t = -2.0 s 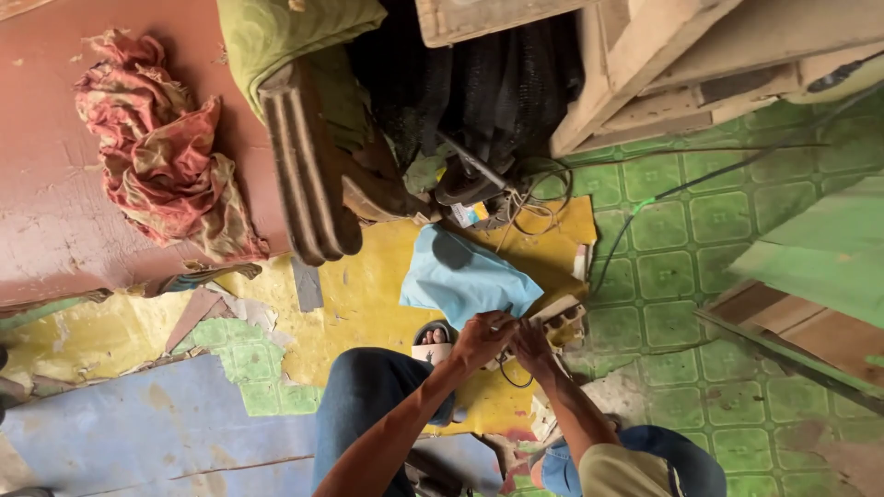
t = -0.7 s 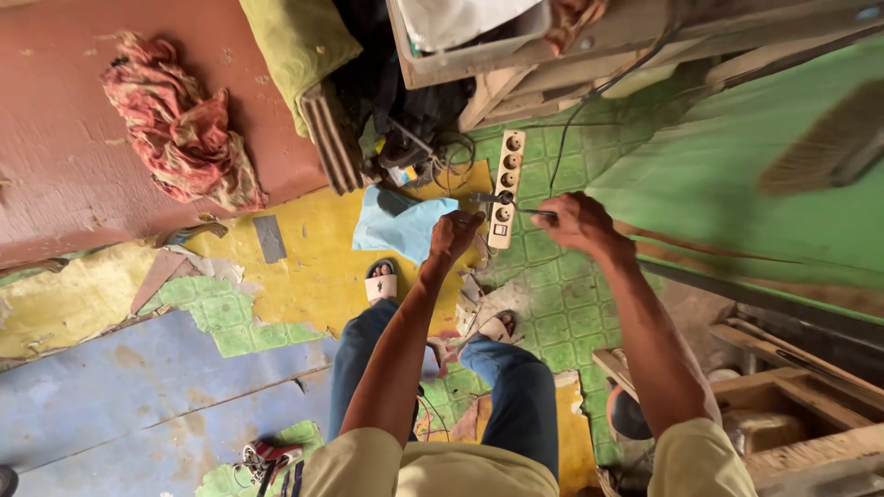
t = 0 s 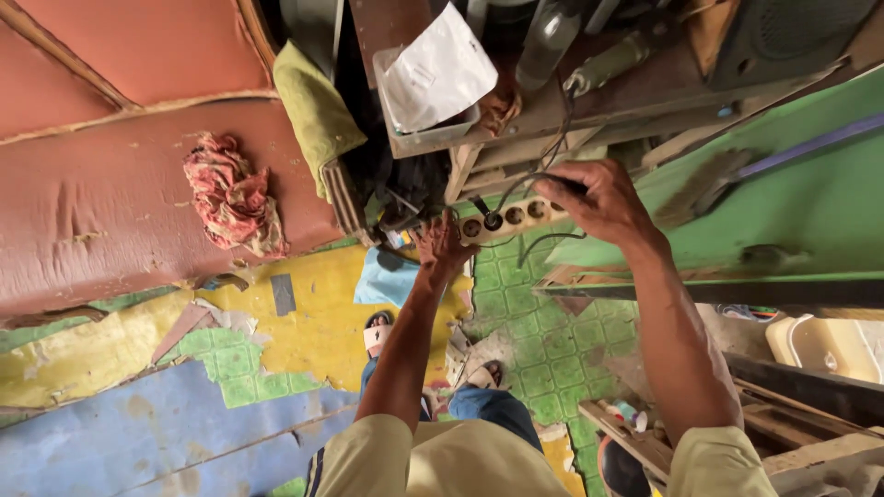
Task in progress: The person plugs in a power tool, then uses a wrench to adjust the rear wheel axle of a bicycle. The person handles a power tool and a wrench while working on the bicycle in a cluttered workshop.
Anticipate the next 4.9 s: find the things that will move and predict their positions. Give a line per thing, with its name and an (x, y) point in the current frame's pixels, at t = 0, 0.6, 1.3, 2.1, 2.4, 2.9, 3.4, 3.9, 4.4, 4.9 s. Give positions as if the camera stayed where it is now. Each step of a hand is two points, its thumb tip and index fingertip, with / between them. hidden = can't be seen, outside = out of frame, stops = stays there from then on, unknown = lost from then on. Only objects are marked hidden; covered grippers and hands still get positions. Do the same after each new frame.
cream power strip: (514, 215) (493, 164) (453, 181) (462, 186) (457, 184) (463, 182) (475, 187) (483, 189) (487, 181) (468, 158)
black power cord with plug and tied spanner: (493, 220) (470, 167) (433, 188) (442, 194) (439, 191) (446, 188) (458, 192) (468, 192) (473, 185) (468, 149)
clear plastic tub with white pouch: (431, 91) (431, 91) (421, 75) (389, 31) (387, 2) outside stops
small red-orange rag: (500, 108) (500, 108) (500, 108) (500, 108) (500, 108) (500, 108) (489, 113) (429, 110) stops
left hand: (484, 255)/(451, 206) (451, 206)/(440, 156) (420, 222)/(402, 173) (429, 227)/(410, 202) (426, 226)/(406, 204) (430, 224)/(413, 198) (440, 229)/(426, 202) (447, 226)/(434, 201) (456, 220)/(439, 189) (444, 186)/(436, 151)
right hand: (537, 190)/(540, 180) (522, 180)/(548, 202) (437, 113)/(454, 96) (423, 76)/(415, 80) (425, 27)/(420, 39) (408, 52)/(410, 62) (462, 95)/(458, 81) (416, 96)/(412, 48) (519, 67)/(549, 72) (470, 157)/(472, 137)

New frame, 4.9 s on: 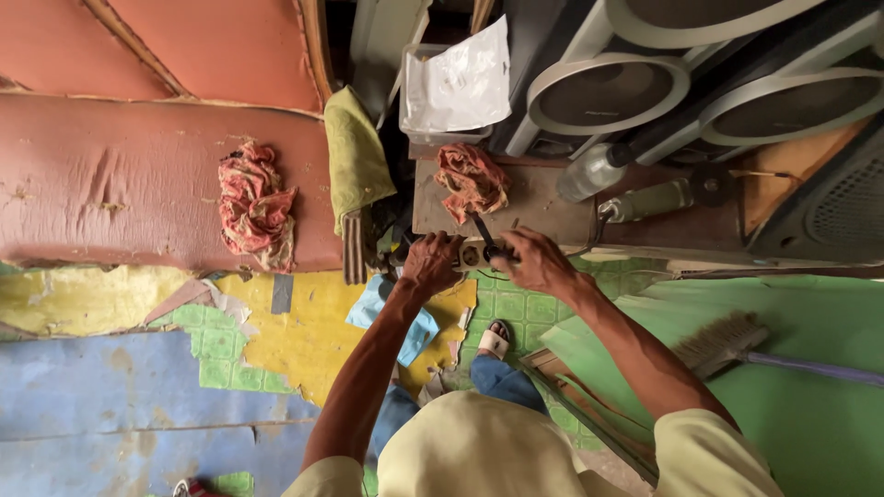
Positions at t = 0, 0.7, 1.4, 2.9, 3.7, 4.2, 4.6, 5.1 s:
cream power strip: (492, 254) (495, 258) (493, 241) (499, 195) (494, 181) stops
black power cord with plug and tied spanner: (493, 250) (503, 254) (529, 231) (546, 226) (475, 238) (473, 208) (483, 197) (497, 203)
small red-orange rag: (471, 179) (471, 179) (471, 179) (471, 179) (486, 172) (488, 146) (492, 127) (437, 199)
left hand: (461, 274)/(463, 239) (463, 259)/(475, 240) (450, 246)/(462, 223) (464, 225)/(459, 183) (479, 149)/(487, 147) (473, 123)/(480, 125) (475, 111)/(479, 108) (441, 171)/(419, 194)
right hand: (492, 260)/(501, 237) (485, 262)/(506, 240) (518, 247)/(534, 247) (529, 237)/(543, 231) (472, 241)/(480, 240) (462, 210)/(474, 224) (461, 215)/(478, 215) (487, 205)/(491, 221)

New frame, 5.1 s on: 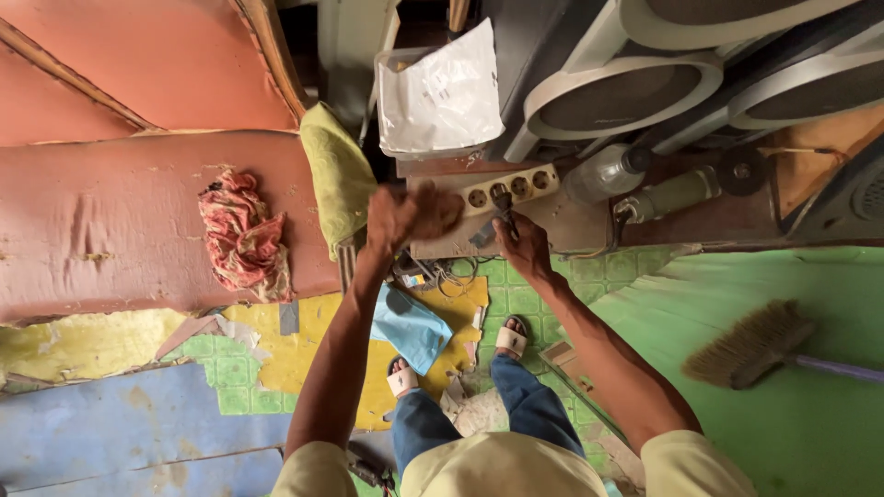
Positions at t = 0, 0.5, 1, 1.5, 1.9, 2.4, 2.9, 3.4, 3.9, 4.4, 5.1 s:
black power cord with plug and tied spanner: (501, 211) (512, 224) (527, 233) (530, 245) (535, 241) (537, 259) (533, 261) (568, 269) (608, 276) (664, 232) (614, 245)
small red-orange rag: (434, 211) (426, 258) (410, 259) (407, 247) (408, 262) (298, 229) (291, 219) stops
left hand: (434, 183)/(414, 211) (437, 216)/(419, 218) (407, 218)/(396, 217) (413, 188)/(405, 186) (416, 217)/(418, 209) (273, 198)/(245, 193) (516, 296)/(531, 273) (579, 288)/(580, 291) (614, 299)/(613, 287) (681, 242)/(664, 227) (636, 256)/(629, 237)
right hand: (490, 216)/(497, 231) (509, 243)/(509, 256) (521, 250)/(518, 260) (525, 263)/(520, 270) (531, 260)/(524, 268) (527, 272)/(522, 283) (528, 271)/(525, 271) (563, 302)/(568, 270) (600, 310)/(618, 262) (663, 234)/(659, 226) (661, 168)/(695, 189)

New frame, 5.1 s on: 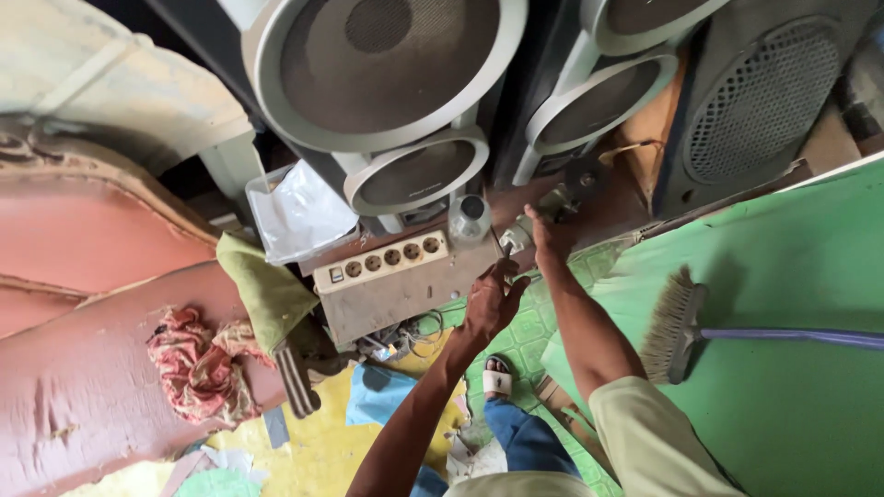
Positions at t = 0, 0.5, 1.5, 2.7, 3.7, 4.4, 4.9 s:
green angle grinder: (547, 211) (566, 248) (251, 416) outside outside outside outside
black power cord with plug and tied spanner: (506, 279) (520, 288) (290, 384) (227, 479) outside outside outside
left hand: (526, 283)/(517, 268) (535, 286)/(522, 271) (245, 400)/(189, 364) outside outside outside outside
right hand: (525, 199)/(569, 205) (548, 257)/(553, 258) (275, 442)/(262, 394) (227, 469)/(196, 475) outside outside outside

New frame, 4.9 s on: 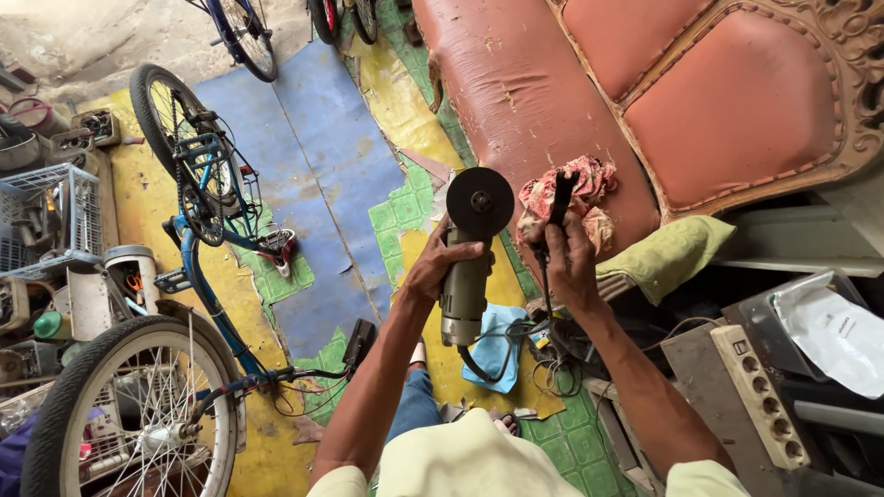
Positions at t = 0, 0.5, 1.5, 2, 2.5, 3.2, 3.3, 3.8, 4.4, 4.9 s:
green angle grinder: (468, 262) (475, 268) (474, 257) (478, 261) (477, 266) (468, 286) (467, 283) (470, 274) (479, 273) (477, 286)
black power cord with plug and tied spanner: (561, 200) (549, 204) (515, 217) (515, 220) (513, 226) (521, 229) (518, 223) (513, 223) (517, 232) (531, 231)
left hand: (481, 249)/(475, 208) (485, 253)/(492, 219) (502, 242)/(462, 194) (502, 242)/(460, 200) (501, 246)/(463, 209) (488, 270)/(471, 229) (488, 265)/(478, 226) (498, 258)/(459, 209) (501, 254)/(465, 214) (498, 271)/(469, 235)
right hand: (549, 227)/(539, 231) (547, 224)/(557, 201) (514, 232)/(511, 215) (508, 231)/(504, 217) (505, 233)/(500, 218) (524, 234)/(518, 220) (529, 227)/(524, 213) (513, 235)/(508, 222) (509, 236)/(506, 224) (510, 242)/(517, 224)

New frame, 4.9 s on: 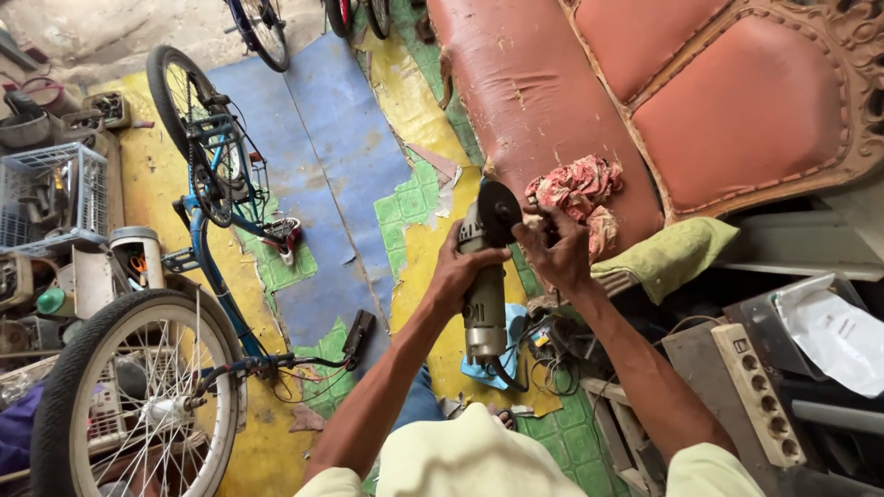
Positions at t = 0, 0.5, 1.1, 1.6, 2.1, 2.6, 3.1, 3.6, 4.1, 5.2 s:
green angle grinder: (485, 271) (500, 257) (505, 256) (505, 256) (504, 257) (504, 256) (502, 258) (502, 262) (510, 265) (511, 264)
black power cord with plug and tied spanner: (540, 218) (550, 201) (554, 176) (571, 168) (557, 185) (555, 190) (550, 192) (558, 198) stops
left hand: (507, 255)/(479, 221) (523, 238)/(484, 198) (523, 237)/(485, 197) (525, 236)/(497, 194) (526, 239)/(494, 196) (527, 239)/(499, 196) (522, 243)/(494, 200) (523, 247)/(489, 204) (529, 252)/(491, 210) (532, 249)/(495, 211)
right hand: (519, 228)/(527, 211) (525, 197)/(525, 179) (525, 198)/(549, 178) (546, 190)/(561, 170) (529, 200)/(541, 172) (523, 202)/(544, 187) (524, 208)/(530, 183) (527, 209)/(538, 183) (532, 215)/(549, 191) (532, 211)/(554, 186)

